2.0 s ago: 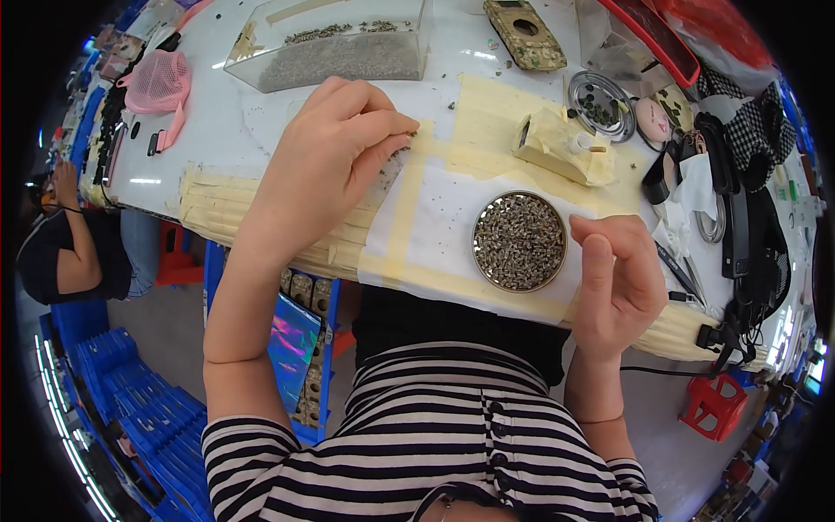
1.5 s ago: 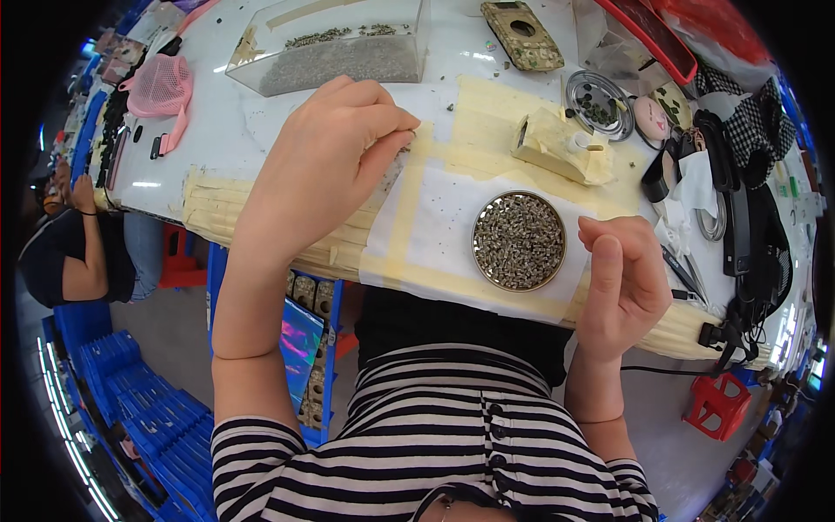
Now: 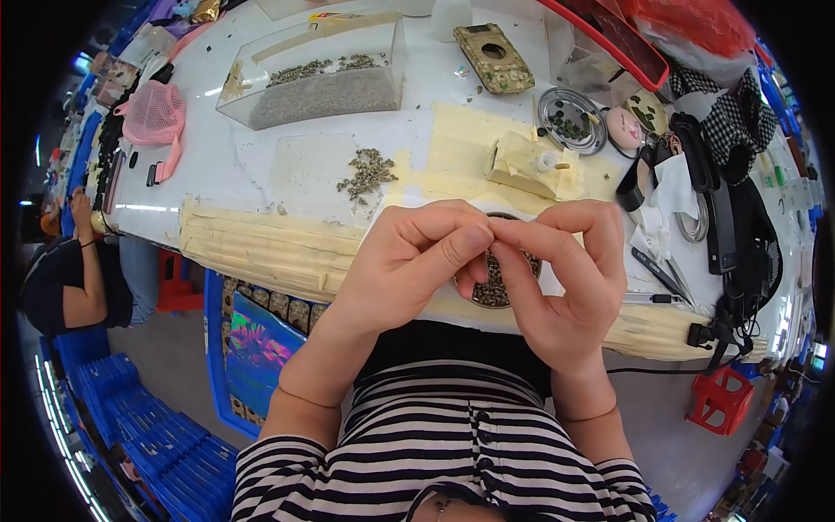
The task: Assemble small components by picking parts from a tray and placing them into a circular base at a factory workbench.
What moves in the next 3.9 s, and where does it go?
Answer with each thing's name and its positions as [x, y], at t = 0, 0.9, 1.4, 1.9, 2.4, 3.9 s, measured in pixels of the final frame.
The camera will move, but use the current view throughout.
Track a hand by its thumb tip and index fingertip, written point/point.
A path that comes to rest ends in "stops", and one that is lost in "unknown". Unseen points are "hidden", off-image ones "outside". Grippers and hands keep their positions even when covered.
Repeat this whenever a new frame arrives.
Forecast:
tiny camouflage model part: hidden [495, 235] [488, 239] [482, 241] [470, 254] [472, 277]
left hand: [477, 226]/[507, 240] [481, 241]/[489, 223] [473, 247]/[484, 227] [473, 255]/[480, 231] [452, 262]/[463, 240] [460, 278]/[464, 261]
right hand: [503, 245]/[505, 224] [498, 239]/[511, 230] [491, 243]/[502, 231] [488, 244]/[501, 235] [479, 261]/[489, 252] [483, 280]/[493, 270]

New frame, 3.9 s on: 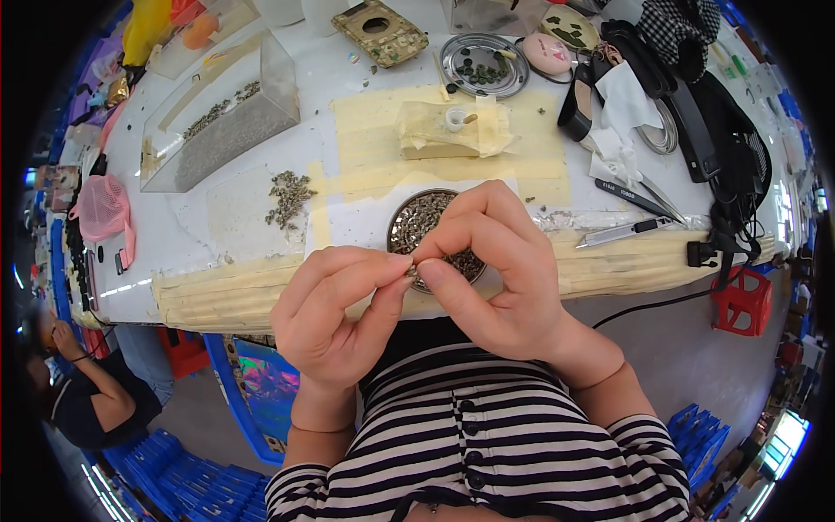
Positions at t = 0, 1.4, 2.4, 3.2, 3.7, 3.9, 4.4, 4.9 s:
tiny camouflage model part: [412, 271] [439, 231] [427, 206] [427, 209] [427, 209] [427, 210] [415, 207] [419, 205]
thin glue applicator needle: [468, 119] [468, 119] [466, 116] [484, 173] [483, 173] [496, 166] [457, 122] [457, 122]
left hand: [403, 274]/[396, 258] [424, 236]/[421, 213] [413, 220]/[409, 200] [416, 219]/[410, 201] unknown
right hand: [426, 270]/[431, 257] [450, 240]/[455, 218] [491, 123]/[493, 103] [481, 160]/[501, 164] [479, 160]/[499, 163] [495, 150]/[513, 156] [487, 128]/[501, 111] [431, 226]/[426, 201]

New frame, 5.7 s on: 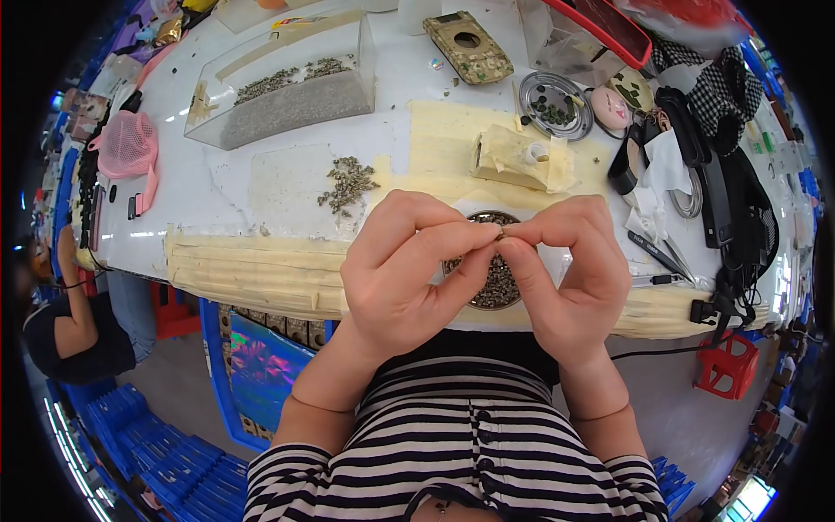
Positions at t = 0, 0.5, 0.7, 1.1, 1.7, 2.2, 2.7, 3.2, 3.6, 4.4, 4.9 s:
right hand: [498, 251]/[508, 231] [492, 257]/[494, 228] [496, 253]/[502, 232] [487, 257]/[494, 226] [488, 257]/[497, 223] [486, 262]/[497, 238] [488, 259]/[503, 240] [496, 259]/[503, 243] [493, 255]/[499, 226] [493, 249]/[503, 221] [490, 256]/[501, 234]

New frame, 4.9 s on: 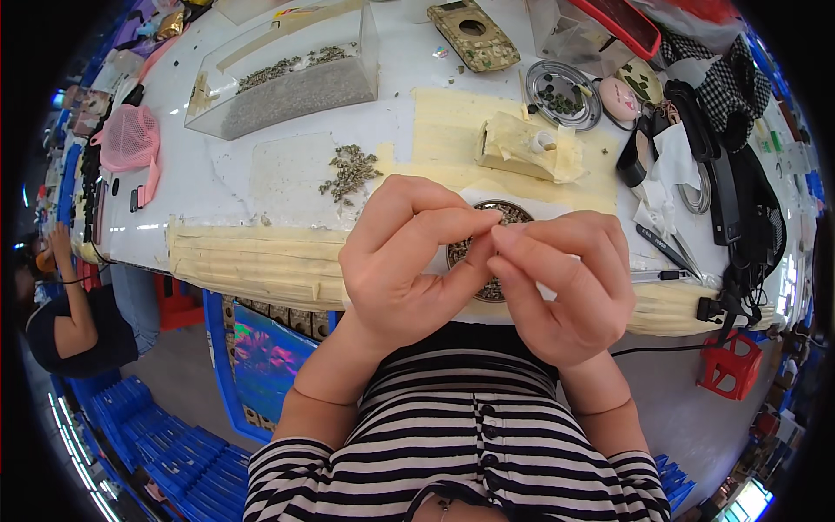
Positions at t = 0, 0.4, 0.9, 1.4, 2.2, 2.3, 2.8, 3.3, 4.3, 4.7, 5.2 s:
right hand: [496, 247]/[508, 224] [495, 251]/[499, 221] [492, 249]/[501, 212] [489, 253]/[497, 223] [493, 244]/[502, 208] [491, 251]/[498, 215] [494, 242]/[504, 210] [487, 256]/[496, 225] [494, 243]/[500, 206] [488, 255]/[502, 223] [495, 246]/[501, 221]

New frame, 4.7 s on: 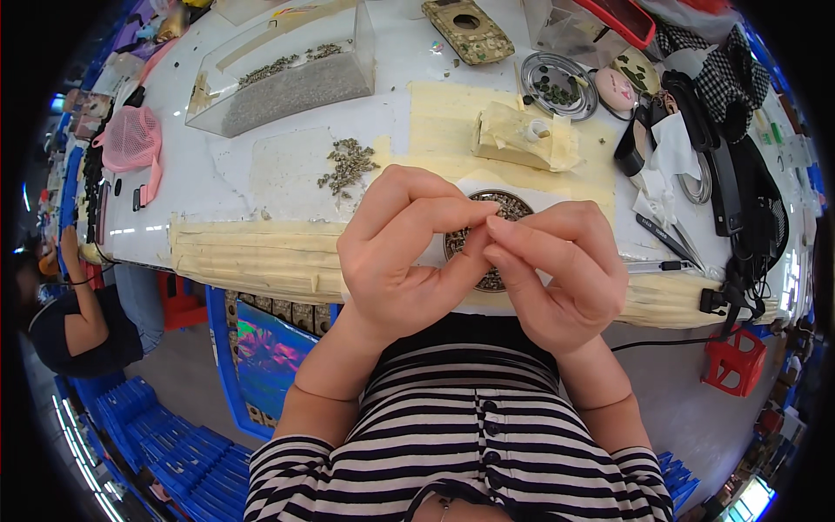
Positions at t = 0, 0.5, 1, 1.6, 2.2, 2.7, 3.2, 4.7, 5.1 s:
right hand: [485, 244]/[497, 211] [492, 235]/[497, 210] [485, 237]/[498, 198] [491, 239]/[501, 214] [493, 236]/[501, 205] [509, 236]/[514, 211] [518, 236]/[517, 207] [508, 236]/[509, 200] [525, 229]/[521, 196]

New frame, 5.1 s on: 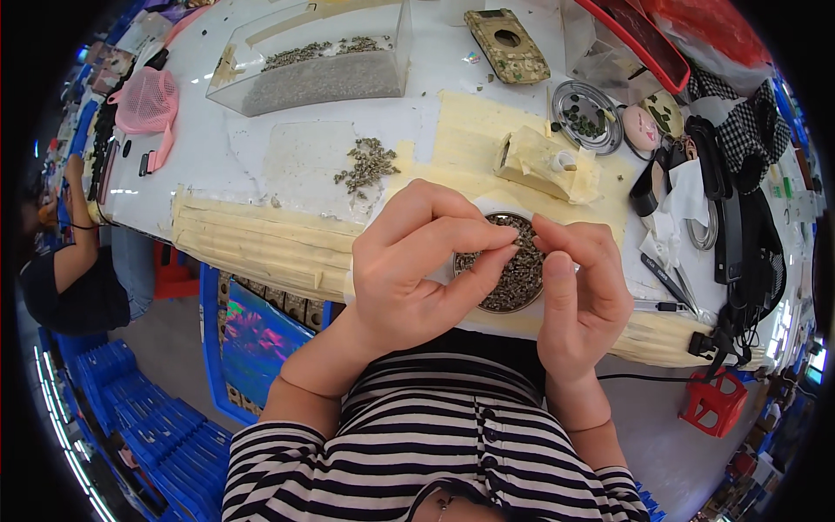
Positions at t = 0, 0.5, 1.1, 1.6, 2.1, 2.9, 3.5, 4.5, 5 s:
tiny camouflage model part: [518, 240] [498, 243] [445, 198] [405, 167] hidden hidden hidden hidden hidden
left hand: [489, 248]/[500, 232] [475, 248]/[485, 233] [471, 254]/[487, 240] [388, 175]/[382, 164] [404, 175]/[408, 161] [488, 265]/[496, 239] [495, 274]/[499, 250] [501, 273]/[510, 250] [490, 272]/[503, 245]
right hand: [535, 256]/[537, 223] [541, 258]/[537, 239] [542, 257]/[536, 239] [540, 255]/[535, 240] [541, 253]/[535, 238] [505, 264]/[521, 253] [511, 262]/[528, 258] [511, 259]/[528, 257] [509, 260]/[522, 254]

